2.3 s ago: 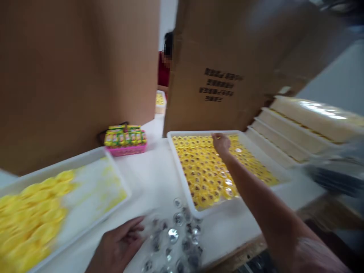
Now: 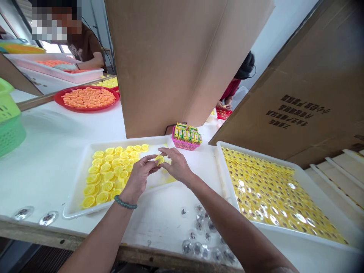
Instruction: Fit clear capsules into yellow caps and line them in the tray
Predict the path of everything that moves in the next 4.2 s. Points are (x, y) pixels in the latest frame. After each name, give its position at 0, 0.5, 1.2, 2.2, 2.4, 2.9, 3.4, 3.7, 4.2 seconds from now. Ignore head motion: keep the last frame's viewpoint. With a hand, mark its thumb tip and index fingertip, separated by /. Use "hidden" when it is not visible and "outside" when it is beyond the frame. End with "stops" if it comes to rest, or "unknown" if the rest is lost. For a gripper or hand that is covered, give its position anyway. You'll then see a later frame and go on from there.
yellow plastic cap: (160, 159) (164, 163) (159, 164) (164, 173) (160, 170) (164, 175) stops
left hand: (160, 160)/(159, 155) (163, 163)/(164, 159) (158, 160)/(157, 158) (163, 164)/(165, 166) (158, 159)/(164, 165) (163, 166)/(168, 171) stops
right hand: (163, 162)/(158, 151) (163, 167)/(163, 159) (175, 173)/(165, 158) (171, 170)/(168, 172) (169, 166)/(164, 167) (172, 173)/(164, 173) (171, 174)/(166, 174) (170, 172)/(165, 174) (170, 171)/(164, 172)

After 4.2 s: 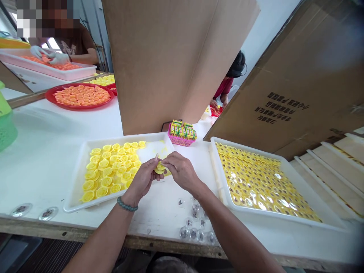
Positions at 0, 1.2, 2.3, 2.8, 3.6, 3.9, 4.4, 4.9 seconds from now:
yellow plastic cap: (160, 168) (180, 183) (188, 193) stops
left hand: (159, 158)/(164, 165) (183, 178)/(185, 180) (189, 186)/(193, 185) (194, 194)/(194, 185) (197, 197)/(197, 188) (196, 195)/(195, 186) (193, 196)/(192, 192) (195, 197)/(193, 191)
right hand: (167, 163)/(161, 165) (181, 207)/(179, 205) (193, 192)/(191, 188) (193, 192)/(190, 190) (198, 193)/(192, 191) (191, 200)/(191, 186) (190, 202)/(187, 187) (192, 200)/(190, 187)

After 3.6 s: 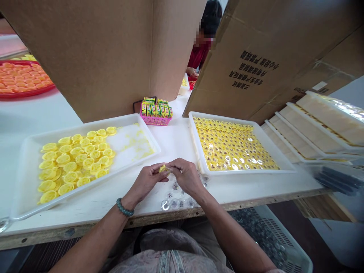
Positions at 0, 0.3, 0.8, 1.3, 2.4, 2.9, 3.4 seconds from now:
right hand: (173, 169)/(166, 168) (167, 176)/(165, 164) (166, 178)/(161, 165) (167, 176)/(164, 165) (166, 178)/(165, 165) (169, 175)/(166, 167) (165, 178)/(161, 168)

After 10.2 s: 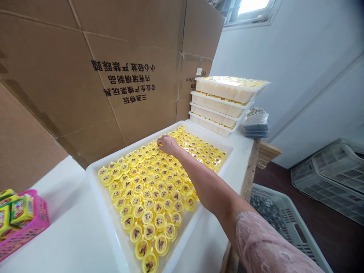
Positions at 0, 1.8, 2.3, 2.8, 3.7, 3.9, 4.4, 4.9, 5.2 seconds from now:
right hand: (158, 149)/(158, 145) (180, 126)/(176, 117) (175, 148)/(167, 141) (166, 144)/(157, 136) outside outside unknown

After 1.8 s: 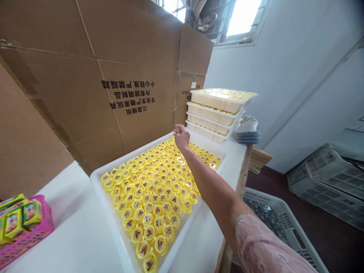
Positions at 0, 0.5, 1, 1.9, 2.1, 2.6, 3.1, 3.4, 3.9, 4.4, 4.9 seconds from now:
right hand: (177, 135)/(173, 126) (173, 154)/(165, 148) (164, 151)/(156, 144) outside outside unknown

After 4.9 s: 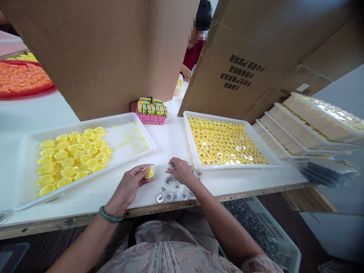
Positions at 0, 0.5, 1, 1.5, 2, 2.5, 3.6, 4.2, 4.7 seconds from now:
yellow plastic cap: (149, 173) (148, 173) (157, 173) (158, 173) (160, 172) (163, 170) (170, 169) stops
left hand: (151, 168)/(151, 165) (148, 167)/(150, 166) (154, 170)/(158, 167) (155, 170)/(158, 162) (157, 170)/(160, 163) (163, 170)/(164, 162) (174, 173)/(173, 165) (174, 174)/(172, 168) (176, 174)/(174, 168)
right hand: (168, 171)/(170, 166) (168, 171)/(168, 168) (166, 174)/(168, 169) (175, 168)/(175, 163) (177, 168)/(178, 163) (173, 170)/(175, 169) (175, 171)/(174, 172) (174, 178)/(168, 166) (174, 179)/(172, 168)

